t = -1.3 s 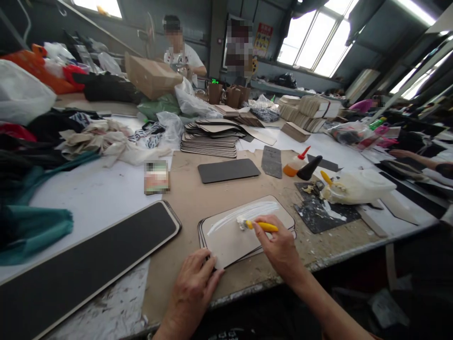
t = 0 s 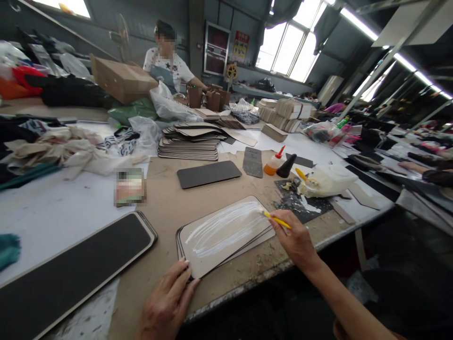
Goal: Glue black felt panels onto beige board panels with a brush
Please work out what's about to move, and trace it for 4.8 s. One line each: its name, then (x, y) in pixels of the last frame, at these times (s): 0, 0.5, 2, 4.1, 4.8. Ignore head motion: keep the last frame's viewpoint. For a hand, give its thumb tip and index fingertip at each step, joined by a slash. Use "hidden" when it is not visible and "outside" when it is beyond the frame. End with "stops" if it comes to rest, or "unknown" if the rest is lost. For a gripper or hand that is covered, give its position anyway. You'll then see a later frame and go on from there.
yellow-handled glue brush: (276, 220) (215, 285) (273, 199) (269, 169) (240, 166)
right hand: (272, 222)/(269, 220) (217, 292)/(203, 288) (273, 197)/(272, 199) (261, 170)/(261, 177) (239, 169)/(241, 171)

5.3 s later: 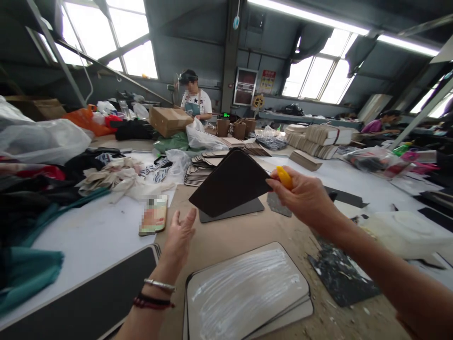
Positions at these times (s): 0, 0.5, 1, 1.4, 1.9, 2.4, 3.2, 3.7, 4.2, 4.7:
yellow-handled glue brush: (283, 177) (277, 196) (276, 208) (296, 193) (342, 245) (307, 273) (304, 273) (304, 270) (308, 273) (311, 291)
beige board panel: (246, 291) (246, 291) (246, 291) (246, 291) (246, 291) (246, 291) (246, 291) (246, 291) (250, 288) (234, 307)
black felt panel: (232, 181) (234, 217) (241, 224) (249, 210) (249, 250) (249, 294) (246, 293) (244, 296) (249, 292) (234, 308)
left hand: (193, 206)/(182, 208) (200, 227)/(202, 230) (245, 257)/(243, 257) (232, 231)/(243, 243) (188, 291)/(180, 293) (203, 338)/outside (199, 335)/outside (198, 333)/outside (188, 328)/(189, 319) (180, 314)/(176, 318)
right hand: (268, 181)/(269, 184) (272, 201)/(272, 203) (276, 216)/(277, 217) (279, 200)/(280, 200) (312, 250)/(315, 248) (302, 277)/(304, 282) (298, 276)/(304, 286) (299, 275)/(303, 280) (300, 274)/(303, 284) (294, 296)/(307, 311)

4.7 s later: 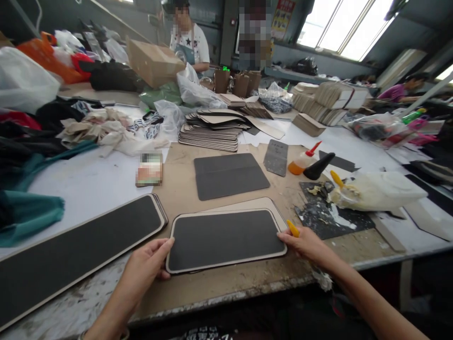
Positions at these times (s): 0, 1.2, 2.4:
yellow-handled glue brush: (294, 230) (290, 230) (225, 197)
beige board panel: (226, 241) (224, 235) (47, 267)
black felt panel: (226, 240) (227, 238) (141, 235)
left hand: (180, 241)/(177, 245) (182, 238)/(178, 248) (19, 293)/(33, 296)
right hand: (278, 233)/(287, 243) (275, 235)/(287, 244) (208, 206)/(220, 210)

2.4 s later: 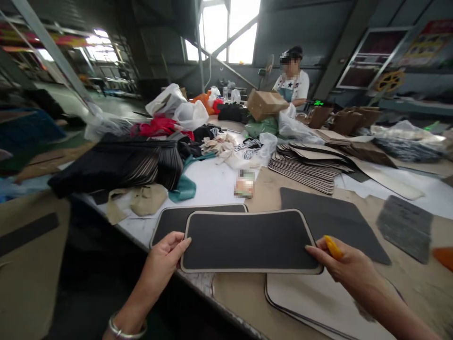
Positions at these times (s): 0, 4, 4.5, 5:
yellow-handled glue brush: (333, 248) outside outside outside
beige board panel: (249, 242) (195, 228) stops
black felt panel: (249, 241) (195, 227) stops
right hand: (308, 247)/(320, 258) outside unknown

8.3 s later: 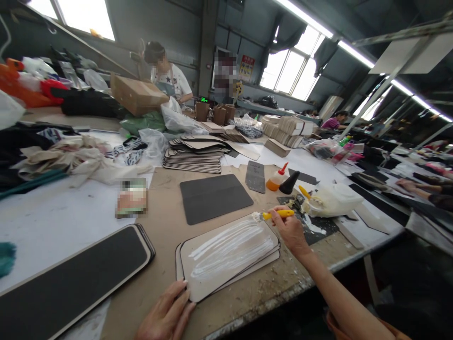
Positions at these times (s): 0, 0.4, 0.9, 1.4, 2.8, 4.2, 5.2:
yellow-handled glue brush: (274, 214) (268, 220) (204, 259) (281, 235) (214, 243) (253, 192) (306, 175)
black felt panel: (218, 204) (218, 204) (218, 204) (218, 204) (218, 204) (220, 203) (239, 186)
left hand: (187, 310)/(190, 292) (187, 305)/(192, 291) (187, 305)/(192, 293) (188, 307)/(193, 293) (182, 307)/(188, 293) (185, 265)/(188, 249) (186, 207)/(188, 201)
right hand: (272, 210)/(272, 214) (262, 216)/(263, 219) (203, 259)/(198, 261) (279, 231)/(277, 232) (213, 238)/(211, 242) (250, 195)/(253, 199) (286, 180)/(288, 186)

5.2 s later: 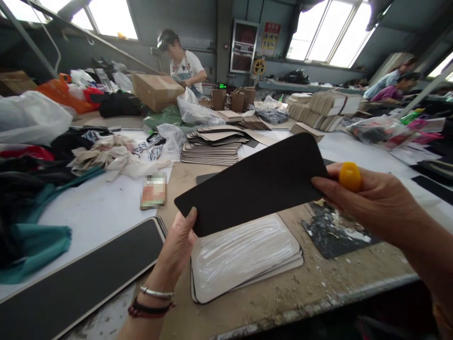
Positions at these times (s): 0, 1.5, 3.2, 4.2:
yellow-handled glue brush: (349, 176) (295, 237) (296, 232) (290, 233)
black felt panel: (253, 185) (243, 254) (249, 247) (237, 254)
left hand: (195, 207)/(200, 199) (199, 260)/(194, 279) (201, 264)/(194, 278) (200, 270)/(213, 257)
right hand: (315, 183)/(319, 188) (290, 238)/(292, 242) stops

